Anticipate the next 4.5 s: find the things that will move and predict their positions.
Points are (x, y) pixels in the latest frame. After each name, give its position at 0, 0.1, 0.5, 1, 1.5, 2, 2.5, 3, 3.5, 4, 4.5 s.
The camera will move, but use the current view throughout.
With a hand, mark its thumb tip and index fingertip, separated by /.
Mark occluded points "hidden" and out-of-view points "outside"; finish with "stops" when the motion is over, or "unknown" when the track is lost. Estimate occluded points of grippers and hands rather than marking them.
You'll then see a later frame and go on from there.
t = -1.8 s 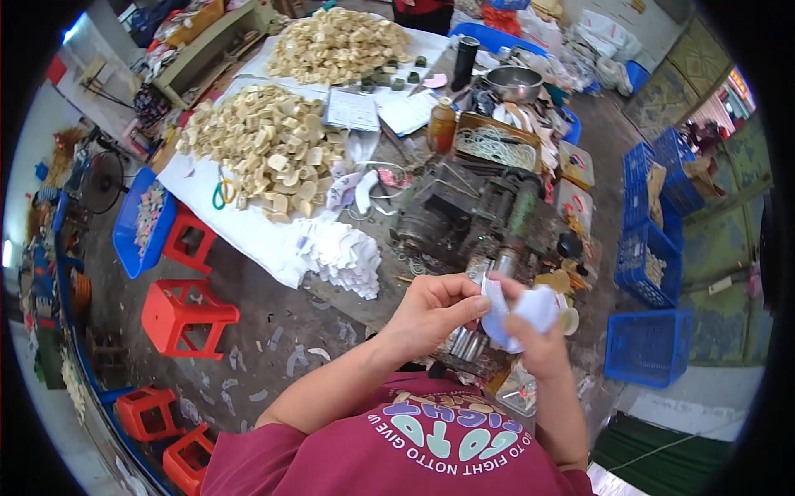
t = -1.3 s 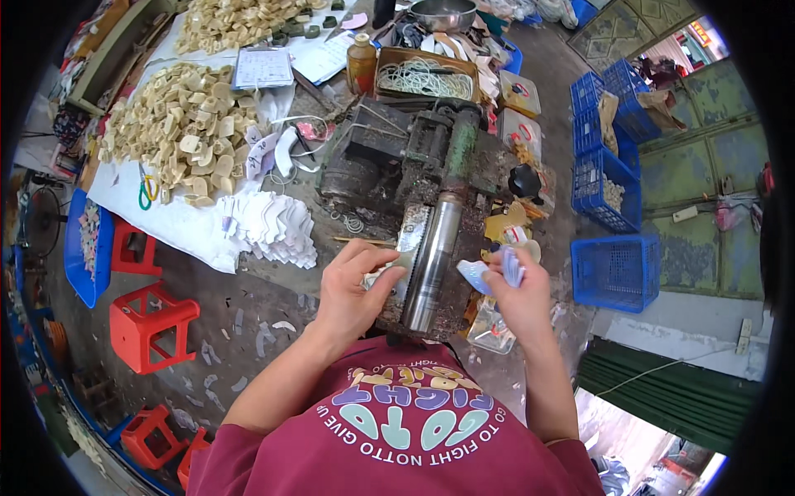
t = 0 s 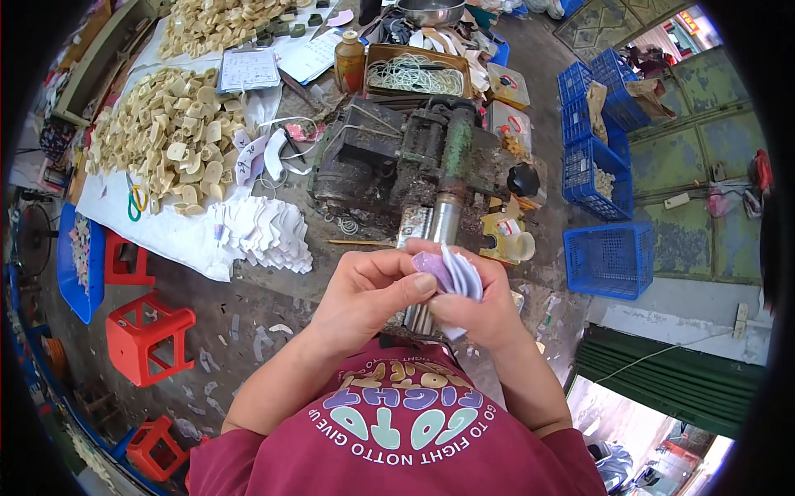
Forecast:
stack of white and lilac fabric cutouts: (461, 279) (472, 278) (506, 266) (502, 246) (480, 273) (538, 255) (474, 256) (502, 251) (460, 273) (496, 267) (514, 261)
curved lilac fabric cutout: (431, 268) (451, 296) (463, 277) (397, 263) hidden hidden hidden hidden hidden hidden hidden
curved lilac fabric cutout: hidden hidden hidden hidden hidden (436, 287) (456, 284) (216, 211) hidden hidden hidden
curved lilac fabric cutout: hidden hidden hidden hidden hidden hidden hidden hidden (429, 264) (466, 281) (397, 265)
left hand: (429, 281)/(439, 282) (435, 284)/(444, 287) (448, 290)/(445, 269) (356, 248)/(354, 243) (263, 239)/(260, 230) (420, 268)/(424, 272) (401, 272)/(399, 256) (233, 223)/(232, 222) (418, 275)/(414, 278) (394, 274)/(392, 258) (345, 256)/(342, 244)
right hand: (439, 301)/(421, 243) (474, 290)/(436, 253) (481, 280)/(500, 222) (482, 252)/(486, 227) (460, 283)/(457, 228) (494, 268)/(503, 230) (465, 265)/(468, 238) (473, 264)/(488, 223) (432, 292)/(453, 218) (478, 278)/(482, 243) (487, 267)/(500, 232)

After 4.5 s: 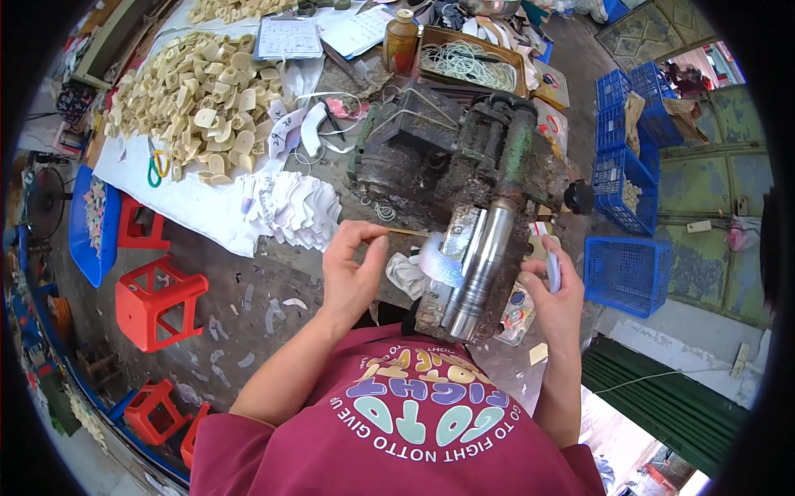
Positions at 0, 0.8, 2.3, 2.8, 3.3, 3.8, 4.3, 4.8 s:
stack of white and lilac fabric cutouts: (553, 272) (549, 276) (547, 268) (537, 272) (497, 310) (577, 281) (518, 271) (547, 277)
curved lilac fabric cutout: (439, 263) (260, 182) hidden hidden hidden hidden hidden hidden
curved lilac fabric cutout: hidden hidden hidden hidden hidden (494, 300) (490, 287) (235, 188)
left hand: (385, 247)/(384, 234) (242, 199)/(244, 184) (416, 255)/(414, 249) (269, 217)/(271, 203) (476, 294)/(483, 296) (474, 291)/(474, 299) (438, 270)/(441, 255) (242, 203)/(241, 201)
right hand: (526, 275)/(542, 241) (512, 275)/(537, 233) (519, 263)/(530, 235) (494, 275)/(519, 230) (452, 350)/(462, 253) (543, 277)/(551, 245) (502, 272)/(508, 244) (520, 270)/(534, 240)

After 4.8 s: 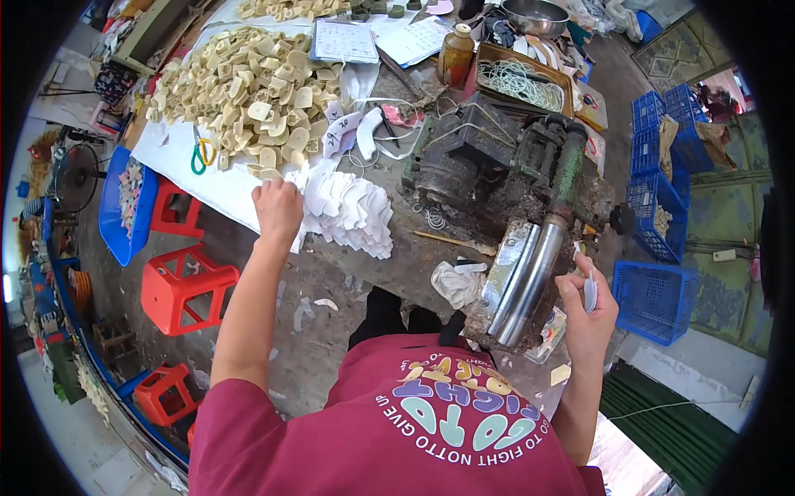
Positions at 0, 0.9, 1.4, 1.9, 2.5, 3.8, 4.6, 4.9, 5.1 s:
stack of white and lilac fabric cutouts: (589, 293) (605, 304) (576, 288) (586, 310) hidden hidden hidden hidden hidden
stack of white and lilac fabric cutouts: (366, 131) (366, 131) (366, 131) (366, 131) (366, 131) (375, 133) (351, 132) (413, 137) (505, 190)
curved lilac fabric cutout: hidden (547, 305) (503, 280) (284, 185) hidden hidden hidden hidden hidden
left hand: (296, 196)/(295, 194) (531, 299)/(532, 291) (491, 280)/(495, 268) (283, 195)/(284, 194) (469, 273)/(473, 259) (305, 191)/(309, 171) (357, 134)/(367, 133) (408, 172)/(409, 121) (465, 222)/(493, 156)
right hand: (565, 284)/(579, 257) (575, 294)/(585, 258) (554, 277)/(562, 253) (590, 281)/(581, 259) (545, 291)/(559, 249) (368, 156)/(386, 150) (357, 157)/(360, 157) (426, 158)/(423, 159) (503, 208)/(495, 217)

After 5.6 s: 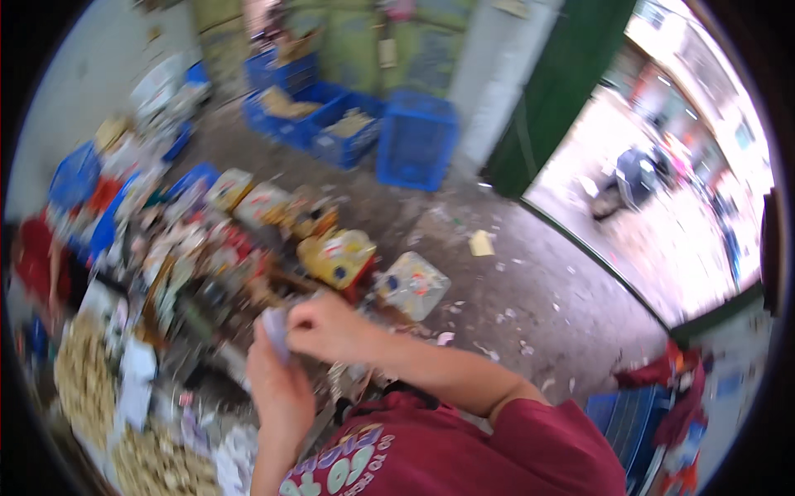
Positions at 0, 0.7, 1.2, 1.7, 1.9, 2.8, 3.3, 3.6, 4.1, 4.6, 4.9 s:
stack of white and lilac fabric cutouts: (276, 332) (294, 324) (285, 334) (193, 337) (216, 334) (219, 373) (252, 325) (273, 326) (249, 344) (231, 375) (235, 361)
curved lilac fabric cutout: hidden hidden hidden hidden hidden (226, 382) (229, 383) (277, 346) (258, 400) hidden hidden
left hand: (288, 362)/(256, 322) (276, 328)/(283, 312) (272, 334)/(274, 316) (168, 340)/(175, 318) (185, 337)/(197, 317) (222, 389)/(233, 379) (224, 390)/(234, 380) (252, 396)/(239, 388) (245, 422)/(242, 422) (236, 465)/(224, 460) (237, 404)/(240, 398)
right hand: (287, 340)/(293, 336) (307, 334)/(314, 331) (294, 337)/(303, 334) (448, 353)/(449, 350) (402, 338)/(400, 298) (249, 407)/(221, 380) (266, 335)/(248, 331) (302, 342)/(285, 338) (265, 343)/(261, 333) (263, 394)/(239, 369) (253, 381)/(237, 357)

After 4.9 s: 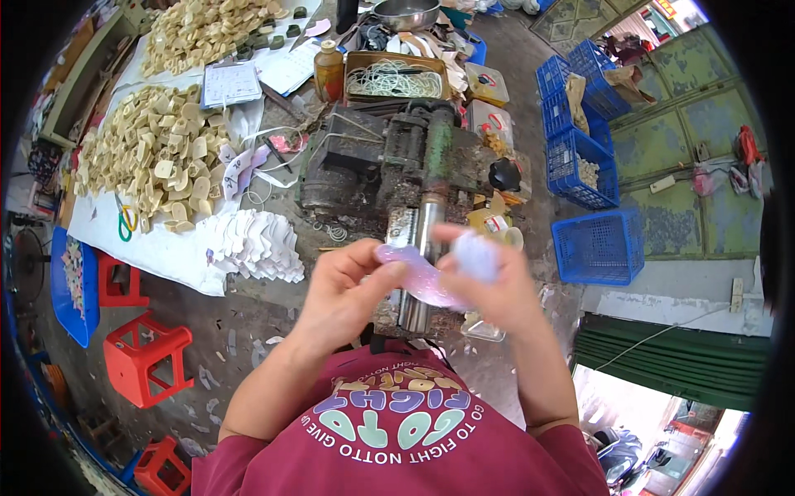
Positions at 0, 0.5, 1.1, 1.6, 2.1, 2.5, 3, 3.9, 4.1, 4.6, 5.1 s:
stack of white and lilac fabric cutouts: (476, 258) (491, 274) (483, 266) (432, 273) (510, 259) (466, 250) (487, 252) (503, 253) (466, 251) (477, 253) (448, 271)
curved lilac fabric cutout: (420, 277) (454, 276) (217, 222) hidden hidden hidden hidden hidden hidden hidden hidden
curved lilac fabric cutout: hidden hidden hidden hidden (439, 271) (447, 279) (212, 226) hidden hidden hidden hidden
curved lilac fabric cutout: hidden hidden hidden hidden hidden hidden hidden (465, 270) (447, 279) (212, 228) hidden
left hand: (397, 267)/(404, 264) (387, 271)/(388, 254) (231, 239)/(228, 236) (414, 289)/(418, 288) (430, 283)/(432, 283) (395, 271)/(393, 256) (229, 240)/(227, 238) (397, 273)/(396, 257) (390, 272)/(389, 258) (226, 249)/(225, 246) (422, 280)/(419, 282)
right hand: (443, 277)/(443, 231) (481, 294)/(464, 274) (485, 264)/(454, 230) (403, 321)/(392, 238) (478, 272)/(482, 229) (451, 265)/(454, 242) (472, 249)/(465, 220) (474, 268)/(475, 239) (452, 265)/(453, 242) (463, 256)/(454, 222) (431, 289)/(424, 233)

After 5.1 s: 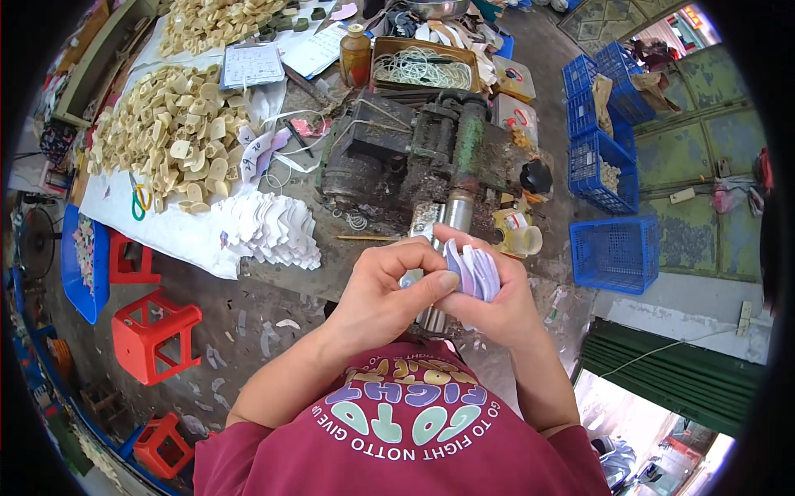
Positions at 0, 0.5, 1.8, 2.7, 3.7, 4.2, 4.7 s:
stack of white and lilac fabric cutouts: (473, 273) (519, 255) (533, 248) (506, 243) (540, 254) (483, 248) (493, 258)
curved lilac fabric cutout: (452, 265) (486, 269) hidden hidden hidden hidden hidden
curved lilac fabric cutout: hidden hidden (446, 276) (289, 213) hidden hidden hidden
curved lilac fabric cutout: hidden hidden hidden hidden (450, 273) (466, 281) (246, 215)
left hand: (446, 280)/(443, 281) (417, 267)/(417, 255) (424, 278)/(424, 280) (289, 215)/(285, 213) (443, 283)/(436, 284) (412, 266)/(412, 252) (271, 236)/(270, 233)
right hand: (454, 290)/(451, 231) (495, 269)/(499, 236) (493, 271)/(500, 224) (479, 248)/(489, 220) (503, 266)/(510, 229) (472, 257)/(472, 233) (507, 234)/(471, 218)

